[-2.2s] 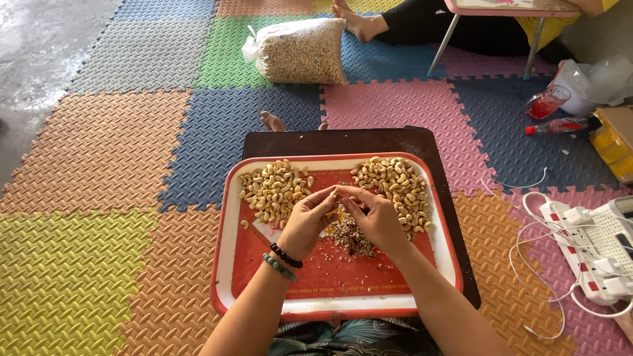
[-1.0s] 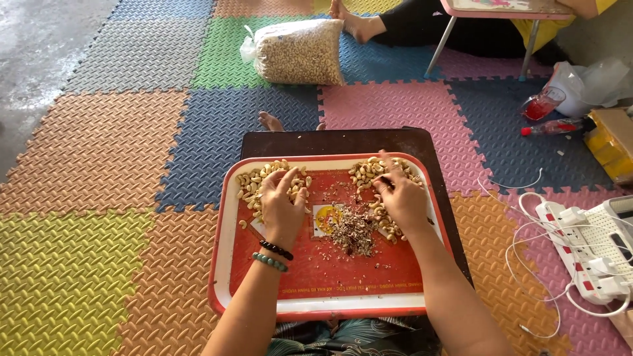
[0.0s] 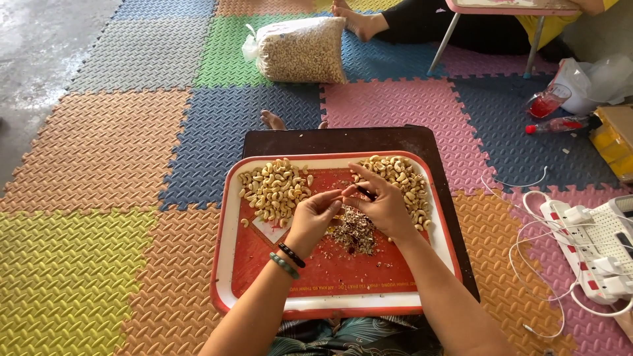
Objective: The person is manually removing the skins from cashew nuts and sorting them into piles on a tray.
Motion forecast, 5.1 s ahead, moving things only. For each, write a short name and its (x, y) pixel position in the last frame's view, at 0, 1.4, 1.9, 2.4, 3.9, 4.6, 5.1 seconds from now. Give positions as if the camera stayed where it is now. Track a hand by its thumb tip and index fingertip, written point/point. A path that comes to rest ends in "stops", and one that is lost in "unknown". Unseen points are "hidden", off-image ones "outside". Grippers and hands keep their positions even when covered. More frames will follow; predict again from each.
small dark-handled peeling knife: (366, 194) (352, 200) (357, 207) (357, 208) (361, 204) stops
cashew nut: (341, 198) (337, 196) (328, 188) stops
left hand: (337, 204)/(339, 191) (334, 197)/(334, 189) (323, 191)/(326, 184) (325, 191)/(328, 186) (329, 194)/(331, 183) (326, 190)/(335, 186) (326, 194)/(334, 189)
right hand: (342, 204)/(350, 161) (340, 202)/(338, 174) (338, 201)/(330, 191) (337, 202)/(331, 193) (340, 202)/(334, 192) stops

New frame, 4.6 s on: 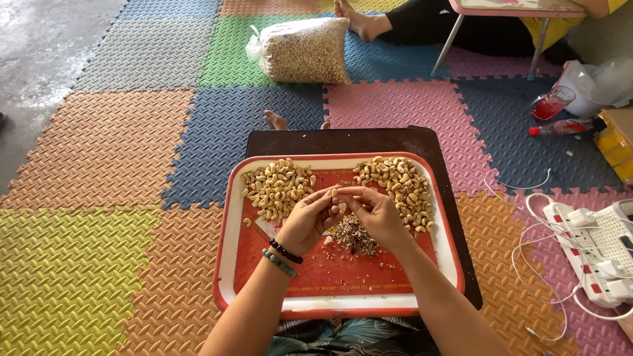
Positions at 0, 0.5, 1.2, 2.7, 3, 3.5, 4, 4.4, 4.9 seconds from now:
small dark-handled peeling knife: (363, 205) (360, 204) (357, 208) (436, 225) (378, 194) (364, 200) (361, 205) (358, 206) (357, 209)
cashew nut: hidden hidden hidden hidden hidden (348, 195) (332, 193) stops
left hand: (328, 191)/(336, 187) (328, 194)/(336, 189) (333, 198)/(335, 186) (330, 244)/(329, 238) (311, 199)/(313, 185) (338, 197)/(342, 187) (325, 193)/(327, 187) (331, 199)/(331, 185) (330, 199)/(333, 191)
right hand: (345, 199)/(337, 191) (342, 200)/(336, 188) (342, 201)/(336, 191) (376, 205)/(377, 171) (367, 201)/(370, 166) (339, 201)/(357, 168) (342, 198)/(338, 178) (338, 204)/(335, 187) (339, 203)/(335, 194)

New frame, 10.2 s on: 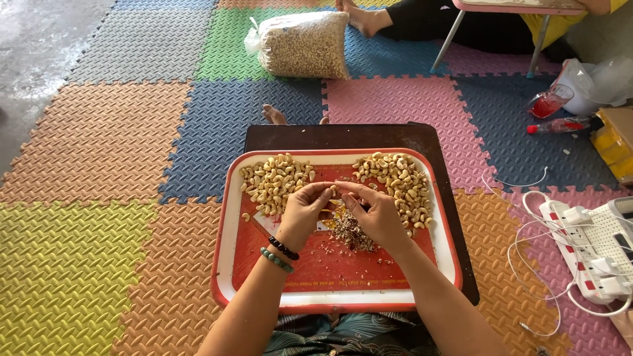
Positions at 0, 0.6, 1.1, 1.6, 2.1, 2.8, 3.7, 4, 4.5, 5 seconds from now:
small dark-handled peeling knife: (361, 202) (359, 204) (359, 204) (359, 204) (358, 204) (358, 206) (360, 201) (362, 201) (394, 181) (421, 216)
left hand: (329, 190)/(332, 183) (328, 189)/(332, 187) (333, 193)/(334, 187) (334, 193)/(333, 184) (330, 192)/(332, 188) (333, 193)/(332, 183) (333, 194)/(334, 182) (331, 194)/(332, 179) (302, 182)/(301, 174) (331, 200)/(338, 191)
right hand: (342, 197)/(336, 184) (337, 199)/(331, 188) (342, 198)/(334, 190) (339, 199)/(332, 186) (345, 200)/(335, 192) (343, 197)/(334, 191) (340, 195)/(334, 189) (342, 197)/(337, 187) (382, 181)/(389, 152) (364, 194)/(358, 172)

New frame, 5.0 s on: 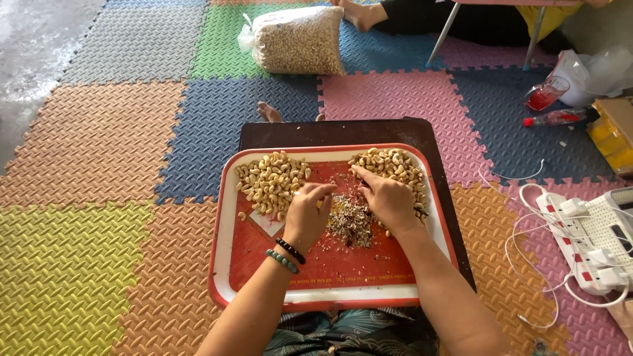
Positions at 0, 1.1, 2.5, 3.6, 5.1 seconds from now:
small dark-handled peeling knife: (419, 211) (428, 212) (358, 199) stops
left hand: (329, 196)/(336, 187) (307, 180)/(310, 170) (334, 191)/(333, 180) stops
right hand: (362, 190)/(356, 168) (369, 184)/(374, 151) (337, 195)/(334, 181) (342, 188)/(337, 178) (341, 189)/(337, 179)

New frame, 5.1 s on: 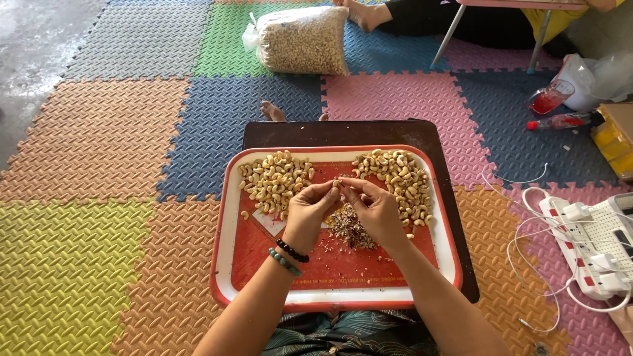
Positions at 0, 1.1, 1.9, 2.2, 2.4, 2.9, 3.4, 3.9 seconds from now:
left hand: (336, 189)/(335, 183) (338, 191)/(334, 188) (336, 188)/(333, 194) (339, 190)/(335, 197) (337, 188)/(337, 186) (333, 193)/(328, 193) (329, 188)/(331, 180) (334, 191)/(332, 177)

